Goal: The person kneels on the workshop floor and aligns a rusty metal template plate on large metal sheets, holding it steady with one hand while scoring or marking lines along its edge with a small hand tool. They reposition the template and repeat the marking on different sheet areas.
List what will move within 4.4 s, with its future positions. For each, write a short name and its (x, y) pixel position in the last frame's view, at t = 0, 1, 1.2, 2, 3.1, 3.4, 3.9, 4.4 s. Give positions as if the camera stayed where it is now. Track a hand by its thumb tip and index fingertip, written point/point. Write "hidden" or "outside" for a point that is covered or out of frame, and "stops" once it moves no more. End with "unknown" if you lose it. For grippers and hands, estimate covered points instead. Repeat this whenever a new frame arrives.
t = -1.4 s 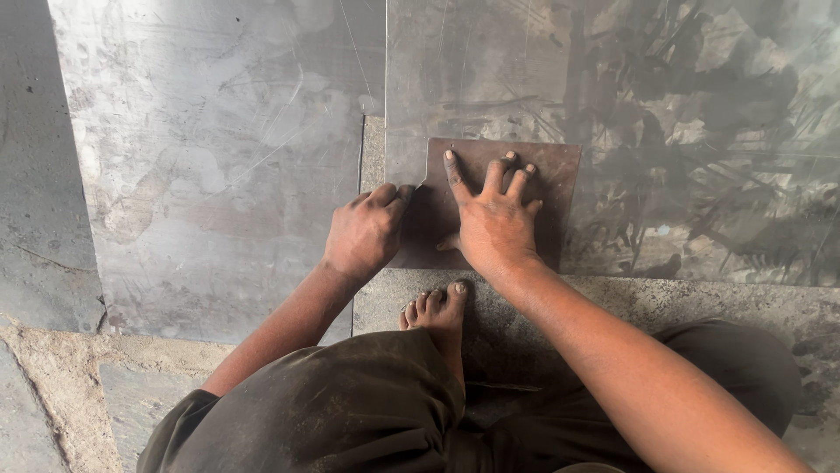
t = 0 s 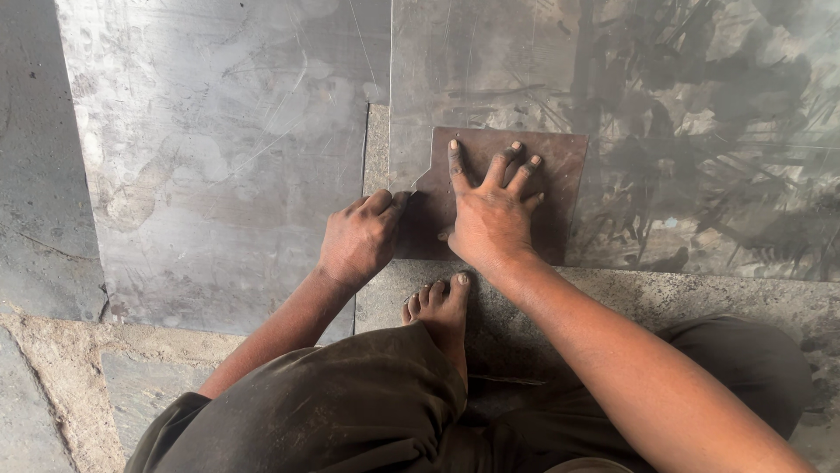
flat dark steel scribing blade: (406, 201) (400, 243) (399, 248) (388, 237) (390, 219) (385, 225) (378, 226) (395, 220)
left hand: (390, 219)/(401, 193) (386, 258)/(391, 239) (386, 265)/(391, 244) (383, 253)/(389, 234) (374, 232)/(381, 216) (365, 245)/(375, 223) (377, 237)/(379, 209) (395, 231)/(393, 203)

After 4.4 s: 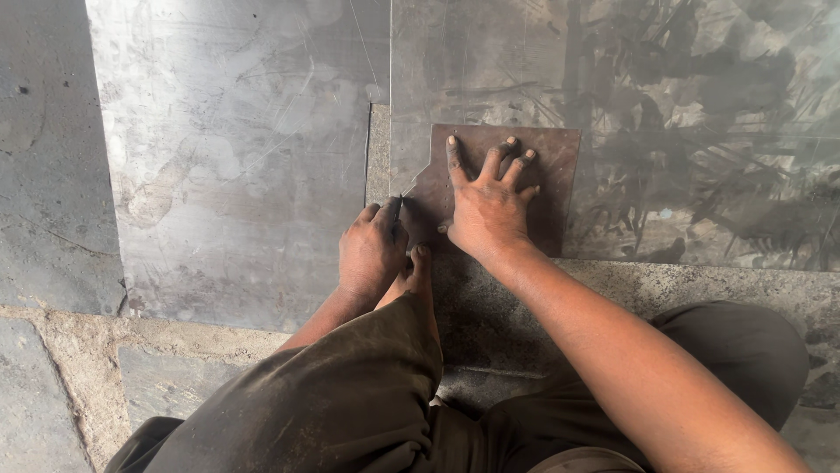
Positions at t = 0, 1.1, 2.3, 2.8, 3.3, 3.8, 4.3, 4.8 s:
rusty brown metal template plate: (493, 191) (493, 191) (493, 189) (491, 189) (494, 190) (493, 187) (507, 199) (511, 215)
flat dark steel scribing blade: (396, 217) (393, 228) (415, 184) (408, 216) (415, 182) (372, 191) (357, 206) (368, 211)
left hand: (397, 228)/(394, 201) (390, 201)/(390, 207) (411, 194)/(410, 181) (414, 190)/(406, 192) (410, 136)/(406, 136) (365, 162)/(363, 145) (352, 206)/(346, 194) (369, 211)/(361, 200)
right hand: (449, 225)/(453, 143) (440, 226)/(452, 140) (439, 228)/(454, 140) (447, 223)/(454, 137) (444, 223)/(453, 139) (443, 226)/(458, 132) (504, 217)/(552, 155) (578, 188)/(592, 170)

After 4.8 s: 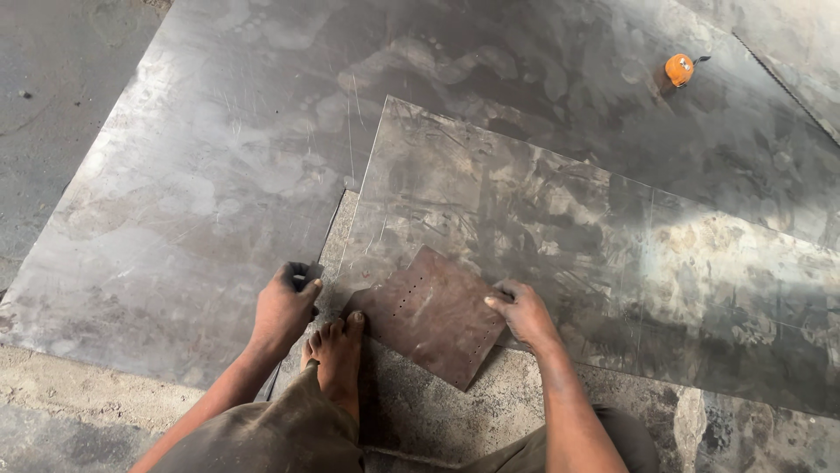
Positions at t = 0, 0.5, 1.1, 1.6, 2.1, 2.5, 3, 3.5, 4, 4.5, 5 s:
rusty brown metal template plate: (429, 314) (443, 216) (426, 208) (444, 202) (440, 215) (439, 219) (434, 213) (423, 214) stops
flat dark steel scribing blade: (314, 282) (290, 258) (456, 283) (506, 226) (505, 252) (508, 261) (504, 250) stops
left hand: (316, 281)/(308, 273) (281, 240)/(276, 238) (380, 225)/(381, 212) (371, 184)/(379, 158) (373, 187)/(377, 161) (372, 188)/(376, 162) (369, 187)/(372, 163) (362, 197)/(366, 173) stops
right hand: (482, 297)/(491, 288) (474, 289)/(479, 273) (450, 285)/(453, 276) (497, 234)/(515, 217) (494, 258)/(509, 239) (495, 267)/(509, 244) (492, 254)/(505, 235) stops

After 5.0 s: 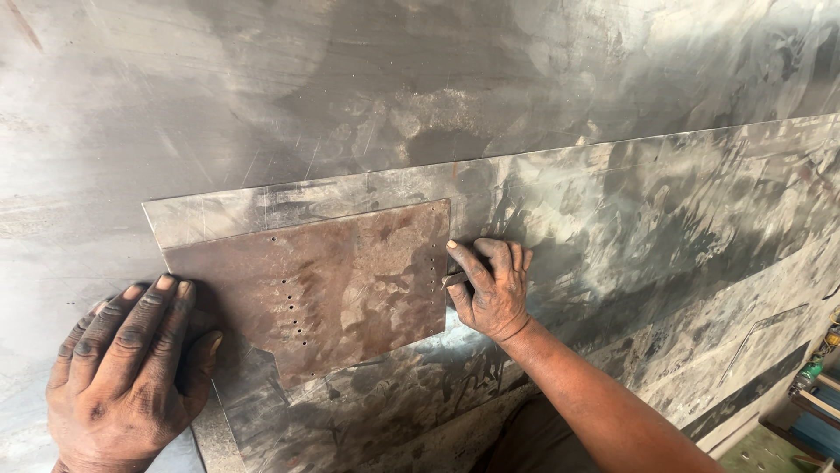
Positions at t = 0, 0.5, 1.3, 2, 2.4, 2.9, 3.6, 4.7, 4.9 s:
rusty brown metal template plate: (324, 290) (328, 289) (351, 284) (352, 283) (359, 278) (356, 277) (341, 290) (343, 275) (341, 266)
left hand: (208, 335)/(185, 290) (208, 332)/(183, 286) (214, 331)/(190, 281) (216, 329)/(194, 280) (224, 334)/(225, 291) (225, 337)/(218, 291) (217, 340)/(215, 303) (211, 327)/(215, 290) (216, 323)/(212, 283)
right hand: (443, 284)/(449, 244) (443, 285)/(448, 246) (448, 281)/(453, 242) (448, 280)/(454, 242) (451, 275)/(459, 239) (451, 274)/(460, 239) (445, 279)/(452, 246) (447, 266)/(457, 227) (442, 261)/(453, 220)

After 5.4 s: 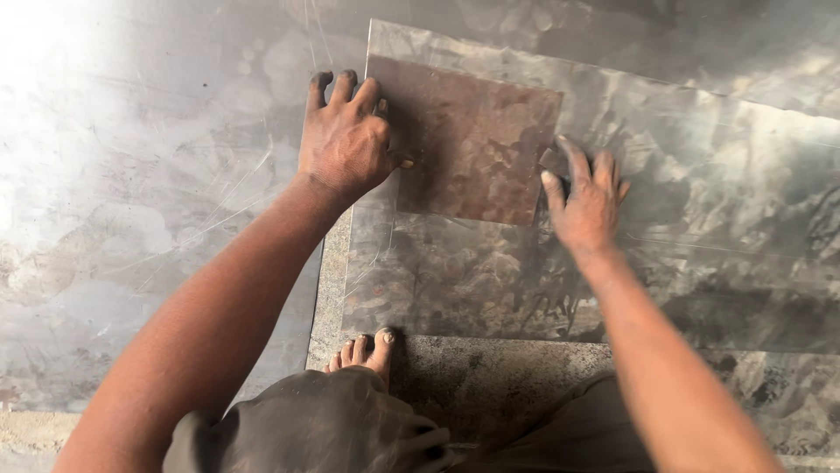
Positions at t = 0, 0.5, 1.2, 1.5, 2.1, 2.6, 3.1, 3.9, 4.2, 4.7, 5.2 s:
flat dark steel scribing blade: (551, 160) (441, 270) (404, 262) (389, 259) (368, 247) (395, 191) (395, 198) (377, 191) (383, 161) (385, 161) (364, 146)
left hand: (412, 165)/(376, 118) (408, 158)/(378, 125) (419, 279)/(448, 249) (390, 285)/(395, 264) (364, 259)/(357, 239) (389, 208)/(388, 176) (383, 228)/(383, 193) (373, 215)/(372, 179) (380, 180)/(377, 150) (378, 183)/(376, 154) (363, 163)/(363, 140)
right hand: (541, 181)/(565, 148) (459, 199)/(478, 135) (454, 174)/(419, 104) (454, 171)/(417, 106) (455, 176)/(418, 106) (448, 183)/(418, 108) stops

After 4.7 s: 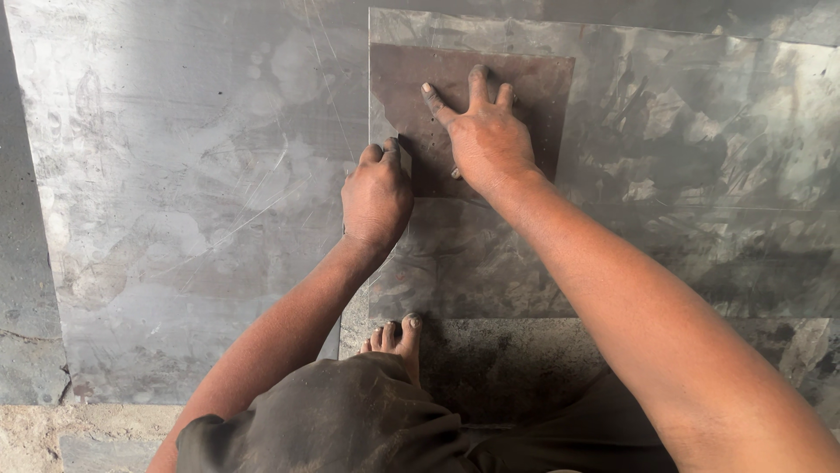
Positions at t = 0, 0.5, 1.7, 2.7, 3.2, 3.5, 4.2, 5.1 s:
flat dark steel scribing blade: (396, 148) (374, 135) (385, 127) (324, 72) hidden hidden hidden hidden
left hand: (393, 172)/(388, 143) (375, 153)/(373, 130) (379, 145)/(378, 130) (361, 107)/(385, 104) (338, 61)/(366, 60) (300, 49)/(331, 30) (310, 103)/(344, 74) (328, 126)/(352, 108)
right hand: (461, 168)/(425, 91) (463, 165)/(425, 90) (464, 164)/(426, 85) (465, 159)/(428, 87) (453, 167)/(421, 86) (463, 144)/(419, 86) (473, 137)/(420, 83) (466, 157)/(428, 87)

